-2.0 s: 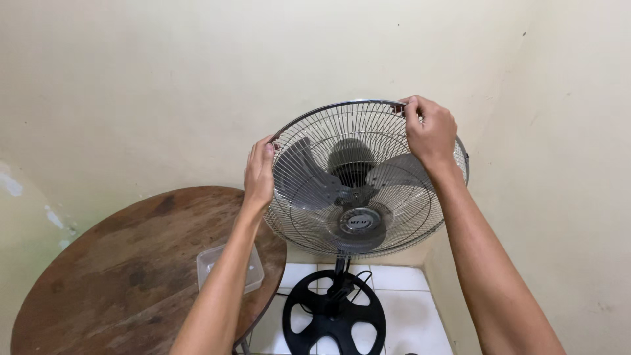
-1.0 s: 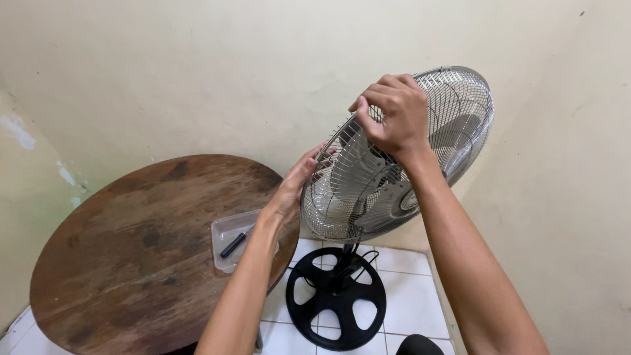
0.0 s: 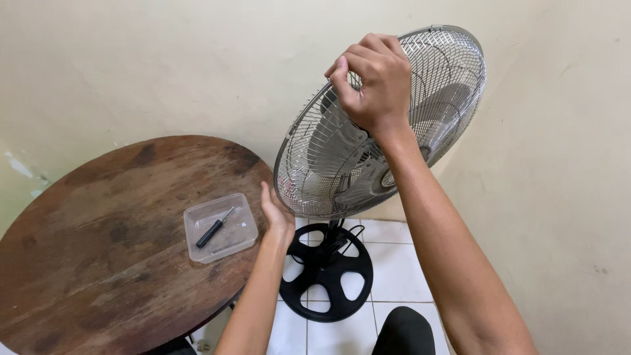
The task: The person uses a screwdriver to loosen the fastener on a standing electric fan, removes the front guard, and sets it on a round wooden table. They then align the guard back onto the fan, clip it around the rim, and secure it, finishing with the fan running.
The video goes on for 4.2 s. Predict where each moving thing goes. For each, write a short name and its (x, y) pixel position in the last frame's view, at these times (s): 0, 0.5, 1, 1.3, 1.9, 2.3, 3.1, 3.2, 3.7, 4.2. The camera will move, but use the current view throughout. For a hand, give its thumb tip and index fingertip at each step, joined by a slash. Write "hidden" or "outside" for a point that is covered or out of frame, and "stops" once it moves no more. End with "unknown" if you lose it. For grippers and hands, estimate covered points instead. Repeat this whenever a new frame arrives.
standing electric fan with wire guard: (378, 128) (389, 128) (362, 136) (366, 142) stops
clear plastic container: (221, 228) (221, 228) (221, 228) (221, 228) (221, 228) (221, 228) (219, 221) (218, 216) (214, 206) (220, 211)
left hand: (261, 183)/(287, 176) (296, 86)/(303, 96) (256, 88)/(274, 98) (233, 109)/(228, 96) (49, 218)/(45, 216) (80, 238)/(76, 232) (183, 229)/(187, 212) (184, 222)/(185, 209) (181, 203)/(184, 189) (252, 128)/(236, 99)
right hand: (344, 59)/(335, 76) (326, 59)/(328, 66) (379, 47)/(380, 41) (276, 82)/(267, 69) (66, 195)/(64, 189) (100, 209)/(116, 203) (237, 219)/(230, 191) (239, 214)/(230, 188) (217, 191)/(211, 171) (256, 130)/(245, 114)

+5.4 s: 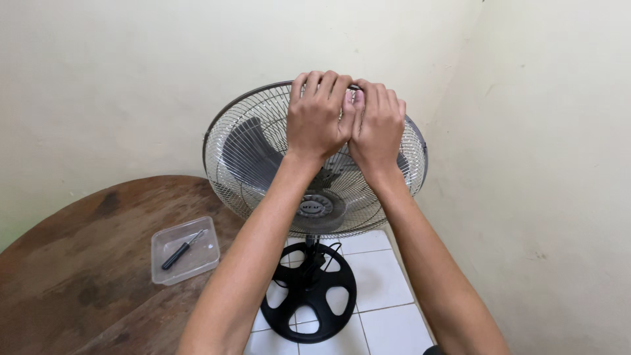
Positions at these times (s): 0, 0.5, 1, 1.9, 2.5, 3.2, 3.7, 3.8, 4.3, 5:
left hand: (349, 94)/(348, 83) (339, 94)/(339, 85) (336, 93)/(338, 82) (343, 95)/(345, 82) (346, 96)/(347, 82) (348, 96)/(349, 83) (348, 96)/(348, 83) (348, 97)/(348, 83) (351, 95)/(346, 77) (263, 109)/(262, 94)
right hand: (358, 92)/(357, 84) (491, 67)/(466, 69) (461, 89)/(430, 86) (439, 99)/(405, 109) (444, 95)/(410, 103) (431, 94)/(397, 109) (424, 96)/(397, 110) (420, 94)/(396, 110) (365, 74)/(351, 76) (337, 77)/(334, 81)

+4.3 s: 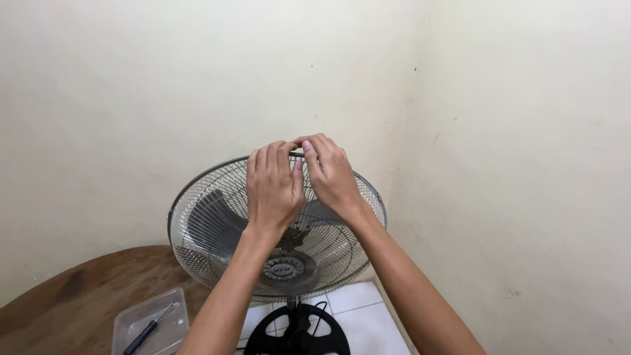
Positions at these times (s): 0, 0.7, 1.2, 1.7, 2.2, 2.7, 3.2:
standing electric fan with wire guard: (278, 229) (278, 226) (278, 223) (287, 227) (287, 219) (288, 225) (272, 239)
left hand: (297, 163)/(291, 147) (213, 183)/(215, 167) (206, 185)/(208, 171) (197, 196)/(193, 185) (181, 220)/(166, 204) (188, 223)/(167, 205) (190, 273)/(189, 280)
right hand: (307, 144)/(297, 145) (285, 146)/(284, 150) (290, 149)/(288, 146) (379, 179)/(365, 185) (387, 238)/(368, 241) (379, 218)/(390, 202) (257, 274)/(257, 267)

